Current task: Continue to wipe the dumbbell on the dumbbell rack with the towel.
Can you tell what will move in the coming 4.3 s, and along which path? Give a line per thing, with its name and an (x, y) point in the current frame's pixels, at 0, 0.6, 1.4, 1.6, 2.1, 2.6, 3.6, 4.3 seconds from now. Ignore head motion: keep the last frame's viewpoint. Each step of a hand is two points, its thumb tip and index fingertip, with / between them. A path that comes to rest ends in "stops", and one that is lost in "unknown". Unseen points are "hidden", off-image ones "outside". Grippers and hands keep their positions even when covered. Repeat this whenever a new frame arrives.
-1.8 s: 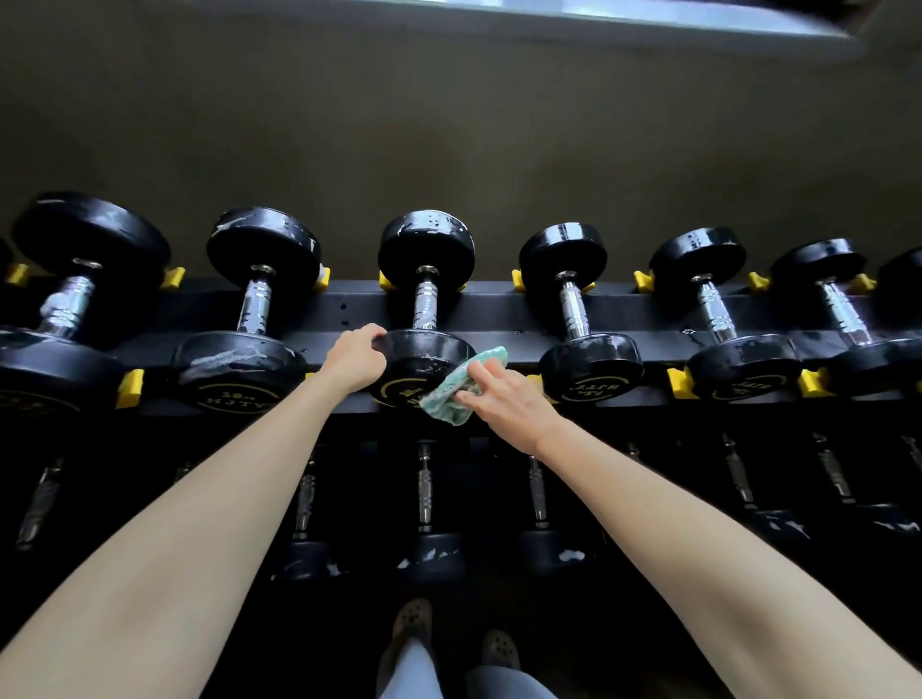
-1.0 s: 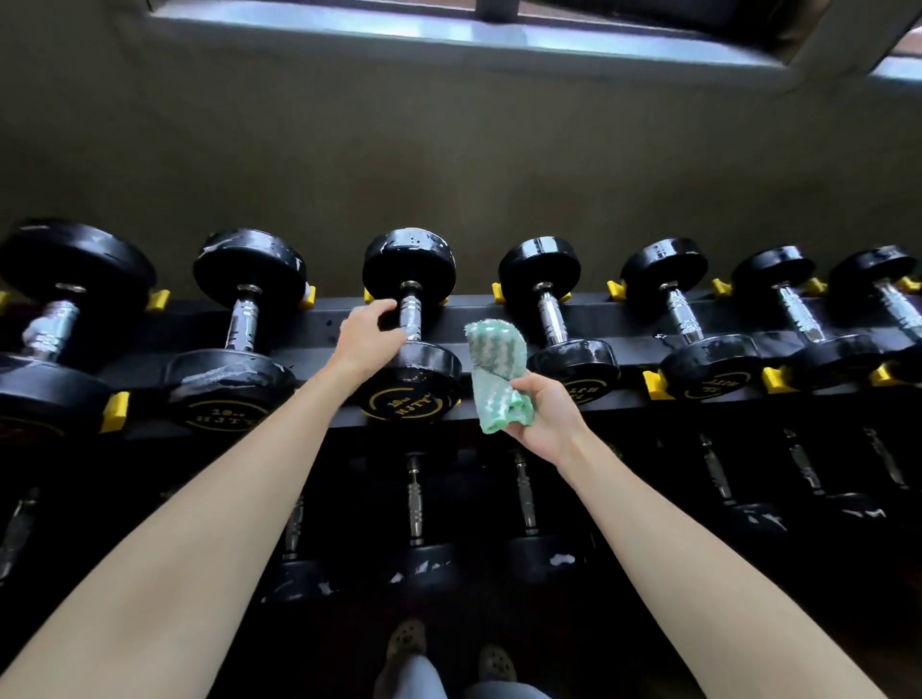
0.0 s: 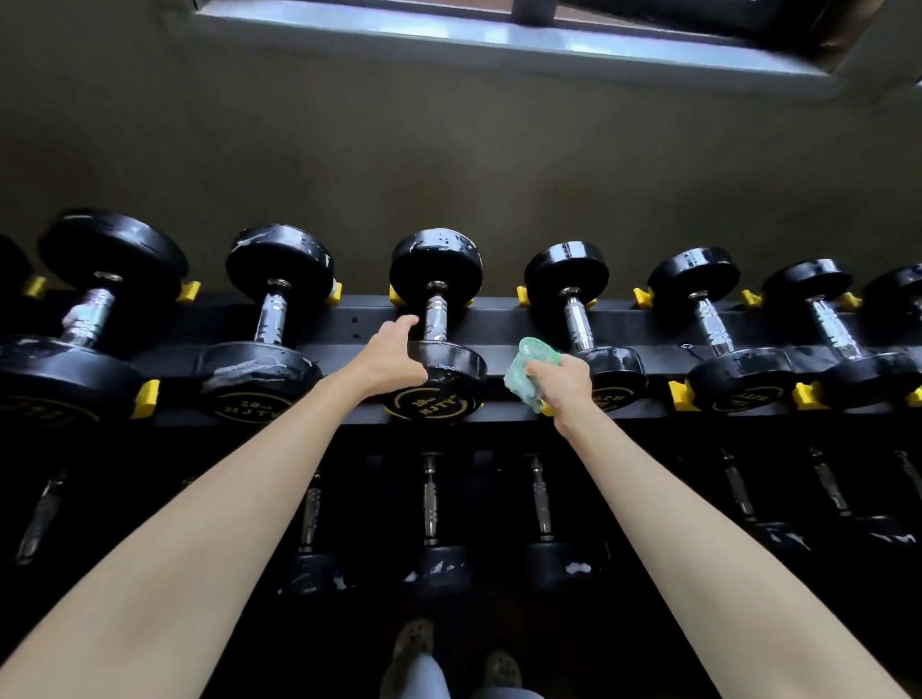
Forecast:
green towel: (529, 370) (454, 380) (478, 293) (442, 279) (423, 310) (491, 356) (465, 327) (504, 292)
left hand: (413, 374)/(415, 323) (403, 390)/(406, 339) (385, 330)/(390, 339) (383, 330)/(385, 344) (376, 330)/(379, 352) (374, 327)/(381, 350) (384, 337)/(385, 357) (459, 306)/(434, 304)
right hand: (527, 371)/(529, 367) (451, 364)/(459, 357) (479, 296)/(473, 294) (460, 284)/(454, 284) (434, 309)/(417, 303) (503, 339)/(477, 351) (458, 327)/(454, 326) (512, 297)/(516, 296)

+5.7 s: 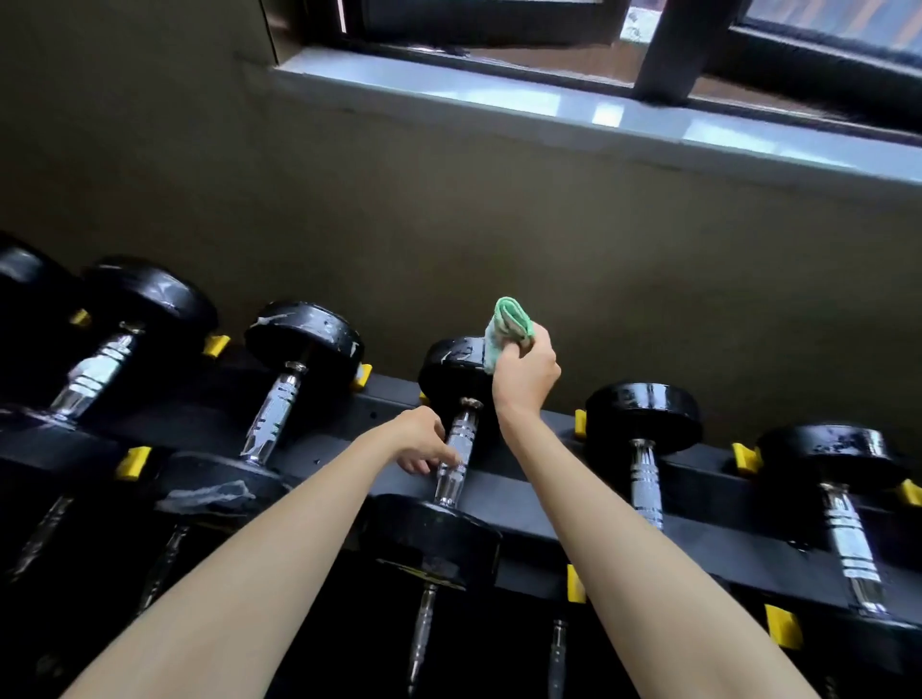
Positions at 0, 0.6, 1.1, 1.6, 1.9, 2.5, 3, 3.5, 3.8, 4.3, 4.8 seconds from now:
green towel: (506, 329) (404, 396) (517, 398) (434, 361) (406, 345) (387, 380) (317, 507) (330, 507) (310, 494) (141, 482) (117, 543)
left hand: (460, 462)/(449, 446) (354, 446)/(361, 446) (395, 443)/(395, 455) (365, 429)/(369, 433) (356, 427)/(362, 433) (313, 401)/(328, 413) (166, 445)/(196, 444) (151, 451)/(197, 449) (149, 449)/(196, 452) (96, 487)/(176, 452) (84, 474)/(157, 444)
right hand: (520, 347)/(522, 323) (432, 399)/(411, 392) (527, 411)/(533, 396) (457, 352)/(464, 348) (415, 344)/(421, 341) (399, 386)/(398, 377) (331, 507)/(320, 499) (330, 529)/(350, 516) (313, 509)/(322, 487) (143, 515)/(155, 483) (132, 551)/(108, 537)

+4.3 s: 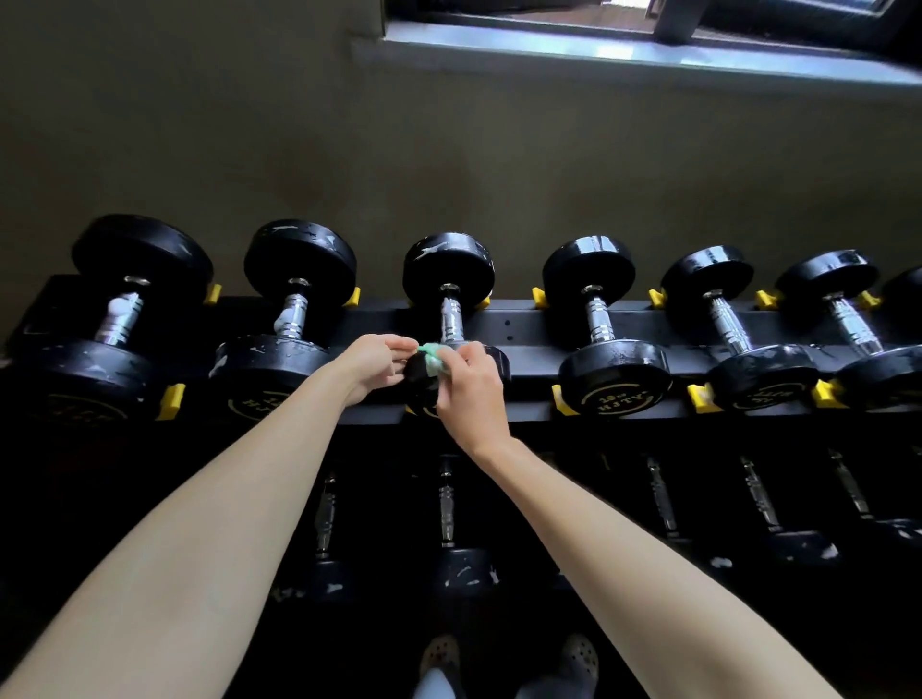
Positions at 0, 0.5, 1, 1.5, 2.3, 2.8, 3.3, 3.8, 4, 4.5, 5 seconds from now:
green towel: (432, 359) (430, 405) (399, 423) (477, 353) (524, 285) (502, 290) (493, 290) (496, 290) (503, 271) (470, 223) (391, 246)
left hand: (375, 383)/(412, 354) (364, 375)/(394, 352) (365, 373)/(395, 355) (386, 346)/(410, 341) (426, 280)/(414, 234) (420, 278)/(417, 243) (421, 281)/(417, 243) (421, 281)/(419, 242) (423, 280)/(419, 241) (408, 287)/(400, 257) (365, 292)/(366, 281)
right hand: (447, 378)/(438, 361) (438, 411)/(427, 399) (404, 427)/(397, 420) (488, 367)/(488, 359) (535, 280)/(531, 282) (513, 281)/(508, 282) (501, 283)/(487, 283) (501, 297)/(492, 281) (505, 273)/(495, 263) (480, 221)/(467, 217) (387, 238)/(394, 237)

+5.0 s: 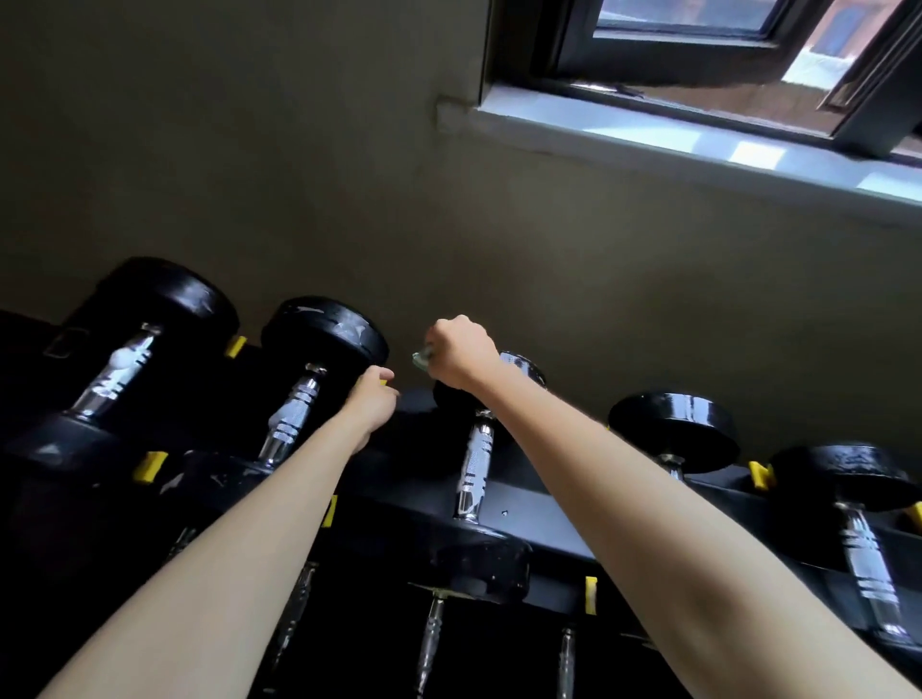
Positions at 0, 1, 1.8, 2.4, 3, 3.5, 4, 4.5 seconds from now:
green towel: (424, 359) (533, 416) (572, 436) (552, 401) (543, 409) (565, 391) (539, 406) (554, 408)
left hand: (386, 397)/(393, 377) (516, 426)/(510, 411) (511, 394)/(534, 354) (478, 392)/(499, 342) (486, 393)/(506, 346) stops
right hand: (420, 352)/(432, 345) (532, 434)/(529, 406) (560, 443)/(570, 433) (542, 412)/(556, 392) (541, 433)/(539, 410) (553, 404)/(565, 395) (530, 424)/(556, 412) (547, 416)/(556, 401)

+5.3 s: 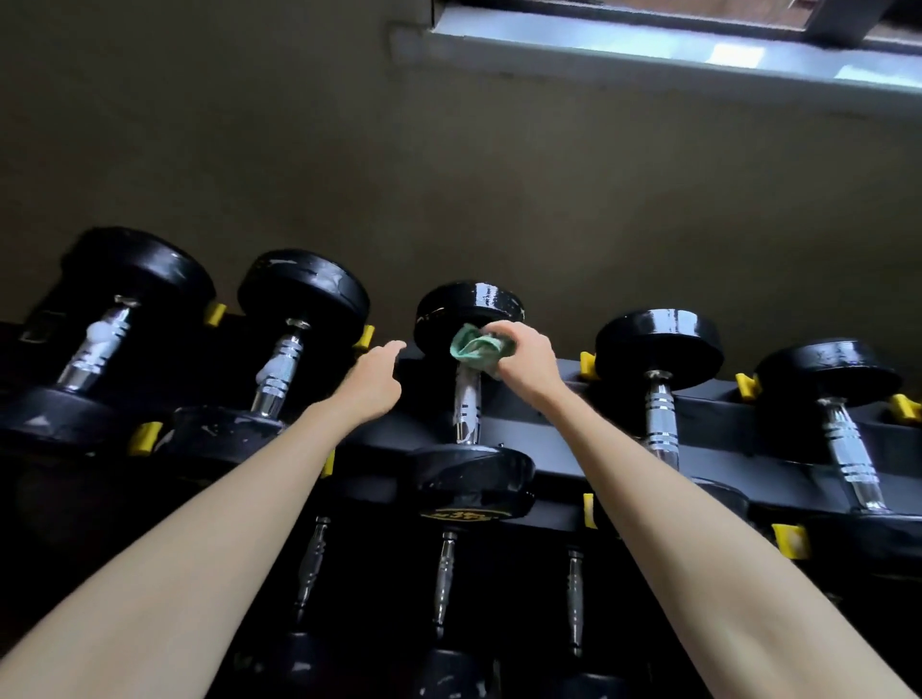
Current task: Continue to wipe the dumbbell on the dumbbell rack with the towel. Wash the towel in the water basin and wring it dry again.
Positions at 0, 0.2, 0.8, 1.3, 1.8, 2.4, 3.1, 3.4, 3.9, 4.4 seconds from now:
green towel: (477, 349) (459, 354) (502, 425) outside hidden hidden hidden outside outside outside
left hand: (380, 380)/(401, 342) (391, 394)/(412, 365) (382, 399)/(404, 370) (910, 504)/outside unknown
right hand: (491, 363)/(478, 332) (479, 367)/(452, 341) (532, 426)/(491, 427) outside unknown

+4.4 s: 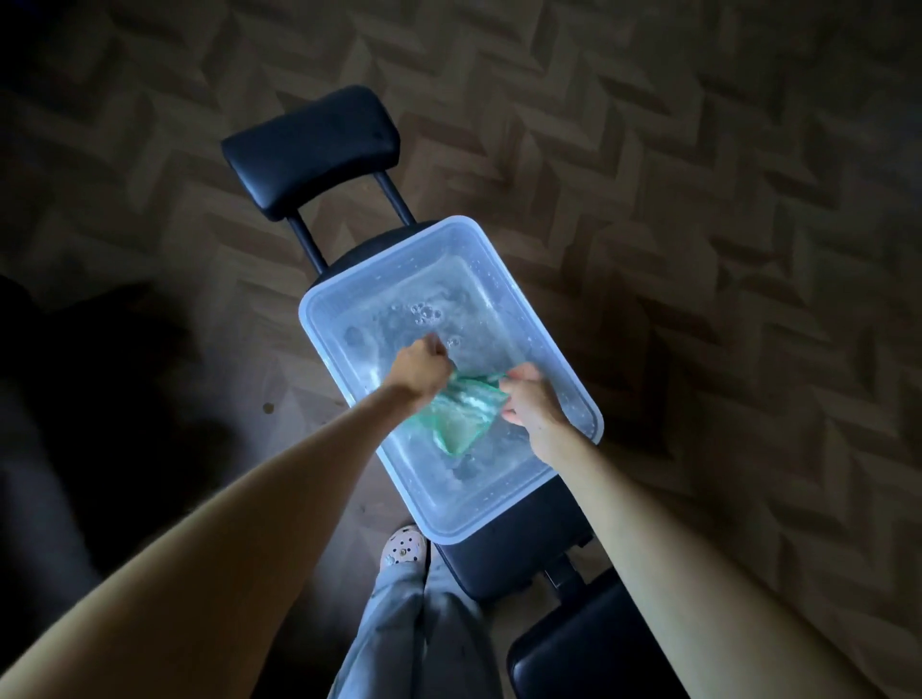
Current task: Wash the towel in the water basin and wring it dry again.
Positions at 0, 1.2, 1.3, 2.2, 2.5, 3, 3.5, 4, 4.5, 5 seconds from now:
green towel: (462, 411) (469, 427) (472, 415) (470, 408) (470, 423) (466, 426) (478, 356) (482, 352) (470, 370) (474, 395)
left hand: (443, 365)/(448, 365) (445, 385)/(440, 385) (448, 357)/(446, 374) (449, 363)/(439, 368) (449, 396)/(448, 380) (442, 372)/(441, 379) (431, 335)/(462, 324) (432, 348)/(436, 329) (448, 314)/(468, 333) (462, 336)/(468, 354)
right hand: (502, 383)/(498, 380) (500, 397)/(484, 390) (507, 372)/(497, 364) (498, 366)/(506, 374) (482, 409)/(478, 409) (481, 382)/(480, 369) (474, 333)/(482, 336) (538, 308)/(502, 324) (477, 297)/(459, 322) (470, 342)/(453, 350)

